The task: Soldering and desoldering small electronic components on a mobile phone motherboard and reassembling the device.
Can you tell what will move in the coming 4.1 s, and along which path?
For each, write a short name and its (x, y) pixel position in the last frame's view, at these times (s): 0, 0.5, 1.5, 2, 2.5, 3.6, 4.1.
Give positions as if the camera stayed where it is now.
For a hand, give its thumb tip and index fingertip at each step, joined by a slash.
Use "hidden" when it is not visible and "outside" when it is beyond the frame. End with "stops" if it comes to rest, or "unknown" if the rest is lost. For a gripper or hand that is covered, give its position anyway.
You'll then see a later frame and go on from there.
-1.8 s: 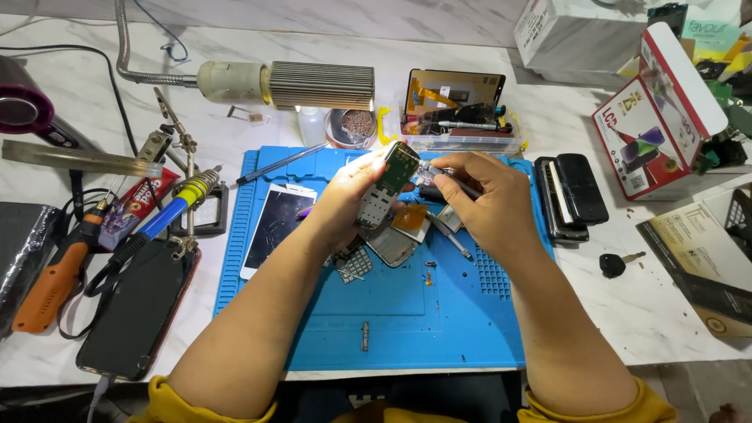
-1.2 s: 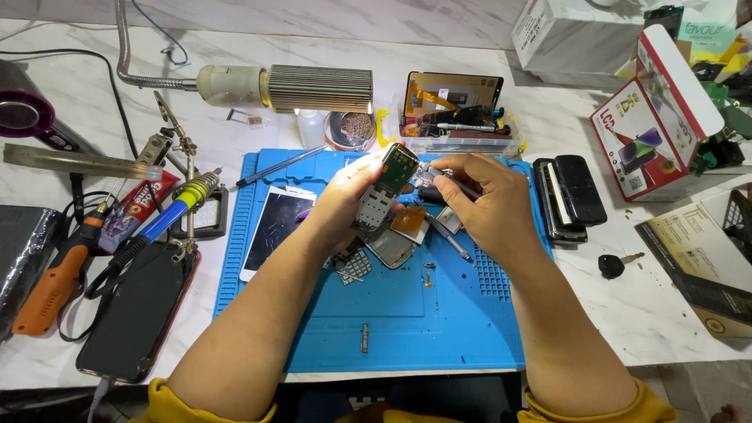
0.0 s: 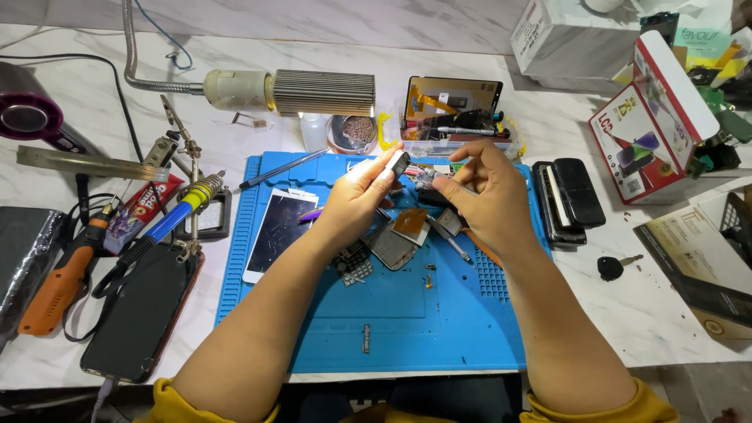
green phone motherboard: (395, 169) (395, 169) (396, 168) (386, 184) (378, 183) (371, 182) (373, 190)
pink phone housing frame: (390, 172) (390, 171) (391, 170) (383, 186) (378, 186) (371, 185) (373, 193)
small precision screwdriver: (452, 179) (455, 181) (456, 182) (451, 183) (456, 185) (464, 179) (473, 178)
left hand: (388, 174)/(397, 145) (388, 174)/(397, 145) (388, 170)/(397, 142) (383, 164)/(392, 144) (372, 153)/(387, 141) (365, 152)/(386, 153) (347, 137)/(406, 166)
right hand: (437, 179)/(452, 161) (435, 177)/(471, 141) (436, 183)/(467, 137) (432, 181)/(433, 170) (436, 181)/(439, 167) (444, 176)/(442, 174) (460, 175)/(454, 178)

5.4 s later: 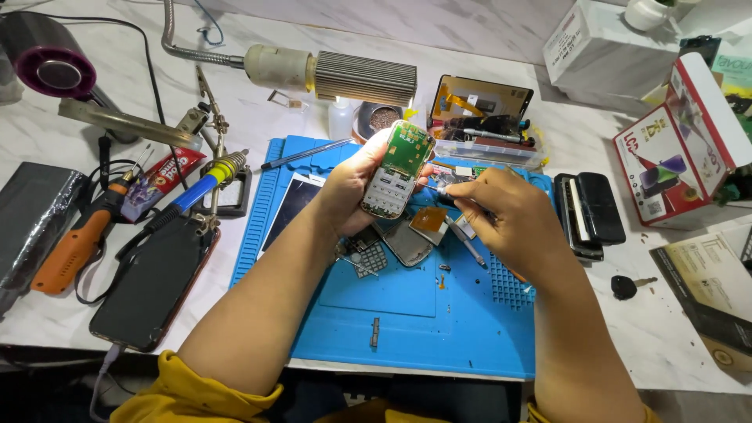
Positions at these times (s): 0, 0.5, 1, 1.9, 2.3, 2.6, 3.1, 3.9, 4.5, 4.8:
green phone motherboard: (397, 170) (401, 172) (374, 152) (354, 145) (358, 144) (361, 148) (376, 155) (394, 166) stops
pink phone housing frame: (397, 174) (401, 175) (374, 155) (354, 149) (358, 148) (361, 152) (376, 159) (394, 170) stops
small precision screwdriver: (461, 200) (461, 199) (447, 209) (414, 202) (414, 199) (416, 200) (433, 191) (429, 190) (451, 195) (451, 194)
left hand: (386, 135)/(415, 130) (394, 136)/(419, 129) (348, 127)/(380, 113) (323, 125)/(349, 109) (326, 124)/(350, 111) (331, 127)/(344, 108) (350, 133)/(362, 106) (366, 142)/(395, 127) (380, 133)/(416, 129) (381, 135)/(419, 132)
right hand: (459, 196)/(451, 195) (444, 198)/(434, 193) (433, 210)/(420, 202) (414, 210)/(398, 187) (422, 205)/(402, 191) (422, 205)/(403, 190) (431, 195)/(420, 183) (431, 199)/(430, 191) (432, 194)/(434, 195) (434, 188)/(429, 194)

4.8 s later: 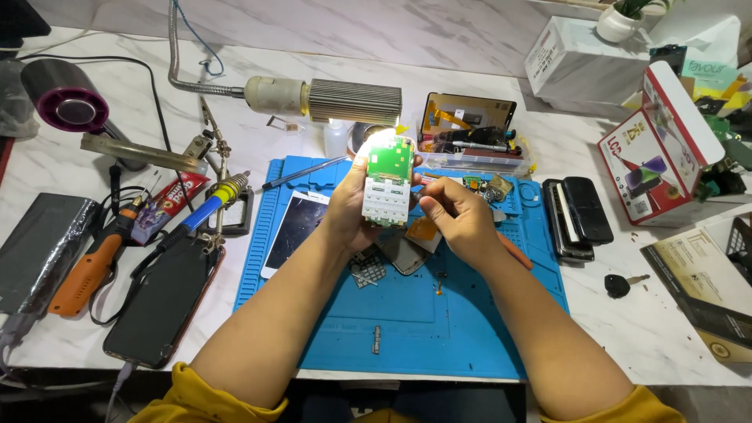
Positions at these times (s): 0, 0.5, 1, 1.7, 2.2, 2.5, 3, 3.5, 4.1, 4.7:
green phone motherboard: (388, 180) (381, 173) (405, 180) (433, 177) (434, 176) (488, 148) (464, 158) (450, 164) (438, 169) (422, 183)
pink phone housing frame: (388, 183) (380, 176) (397, 191) (389, 194) (392, 203) (412, 244) (407, 246) stops
small precision screwdriver: (439, 203) (438, 202) (434, 201) (468, 180) (473, 177) (519, 164) (499, 167) (487, 173) (476, 181) (445, 198)
left hand: (371, 152)/(406, 147) (393, 165)/(381, 142) (420, 181)/(403, 139) (390, 198)/(402, 145) (391, 203)/(402, 166) (416, 236)/(446, 208) (425, 207)/(434, 178) (432, 195)/(431, 192) (426, 189)/(418, 182) (410, 171)/(397, 157)
right hand: (423, 198)/(419, 205) (404, 218)/(421, 200) (422, 200)/(422, 201) (453, 178)/(447, 192) (457, 174)/(455, 181) (504, 153)/(506, 162) (482, 162)/(483, 164) (468, 166)/(463, 174) (460, 178)/(455, 184) (434, 199)/(436, 204)

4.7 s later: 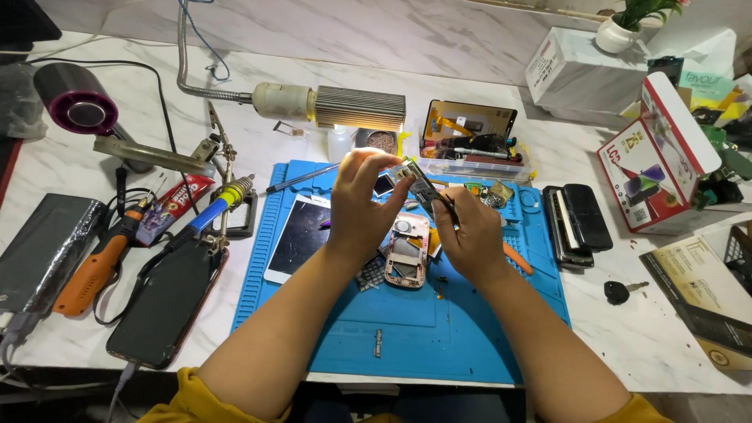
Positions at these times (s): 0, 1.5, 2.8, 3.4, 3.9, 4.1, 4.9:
green phone motherboard: (425, 188) (452, 172) stops
small precision screwdriver: (448, 203) (490, 180) (493, 175) (487, 183) (483, 189) (484, 189) (479, 181)
left hand: (414, 177)/(401, 162) (427, 229)/(423, 212) (441, 223)/(434, 213) (438, 213)/(434, 220) (434, 209)/(425, 226) (433, 208)/(426, 224) (440, 211)/(433, 204)
right hand: (437, 204)/(439, 209) (472, 172)/(464, 179) (476, 171)/(473, 175) (469, 181)/(463, 182) (469, 190)/(464, 188) (470, 189)/(464, 186) (469, 180)/(467, 178)

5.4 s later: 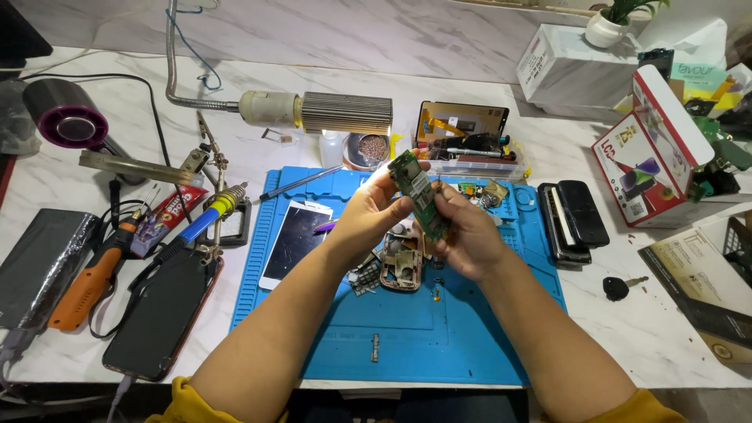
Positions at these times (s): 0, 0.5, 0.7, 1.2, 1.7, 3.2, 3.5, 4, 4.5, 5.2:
green phone motherboard: (419, 195) (390, 180) (387, 183) (381, 179) (380, 181) (411, 198) (411, 201) (418, 207) (399, 214) (384, 201)
small precision screwdriver: (439, 188) (427, 190) (430, 193) (425, 195) (425, 197) (450, 192) (450, 193) (453, 195) (462, 187) (492, 173)
left hand: (416, 204)/(422, 160) (423, 190)/(385, 143) (419, 191)/(380, 148) (412, 187)/(372, 146) (411, 188)/(372, 152) (414, 215)/(410, 171) (419, 223)/(421, 169) (419, 217)/(445, 191) (399, 188)/(422, 197) (365, 166)/(411, 170)
right hand: (436, 196)/(429, 192) (432, 198)/(417, 184) (436, 202)/(426, 175) (430, 202)/(418, 176) (428, 205)/(416, 172) (436, 198)/(429, 193) (435, 199)/(430, 196) (436, 205)/(432, 202) (448, 201)/(442, 200) (470, 173)/(470, 173)

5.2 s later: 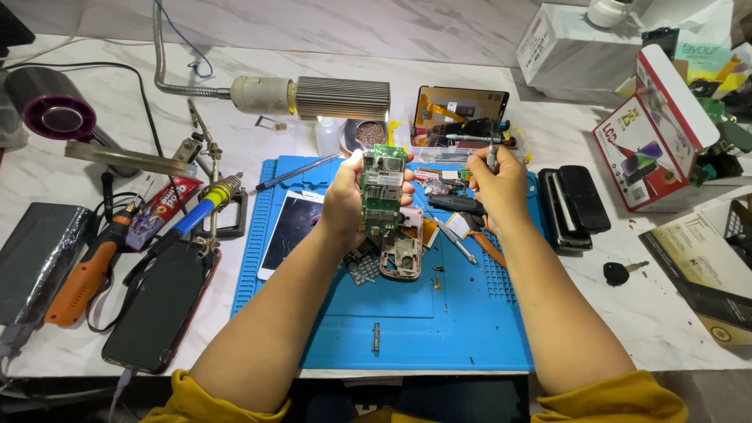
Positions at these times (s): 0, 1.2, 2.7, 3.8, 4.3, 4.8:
green phone motherboard: (383, 189) (393, 182) (399, 164) (391, 164) stops
small precision screwdriver: (492, 159) (460, 173) (459, 173) (448, 194) (447, 196) (456, 213)
left hand: (363, 153)/(410, 157) (370, 158)/(402, 154) (396, 184)/(403, 132) (378, 174)/(400, 136) (375, 173)/(401, 139) (386, 190)/(392, 135)
right hand: (470, 159)/(471, 159) (439, 172)/(441, 178) (443, 177)/(438, 179) (424, 216)/(426, 208) (425, 222)/(426, 214) (408, 235)/(420, 206)

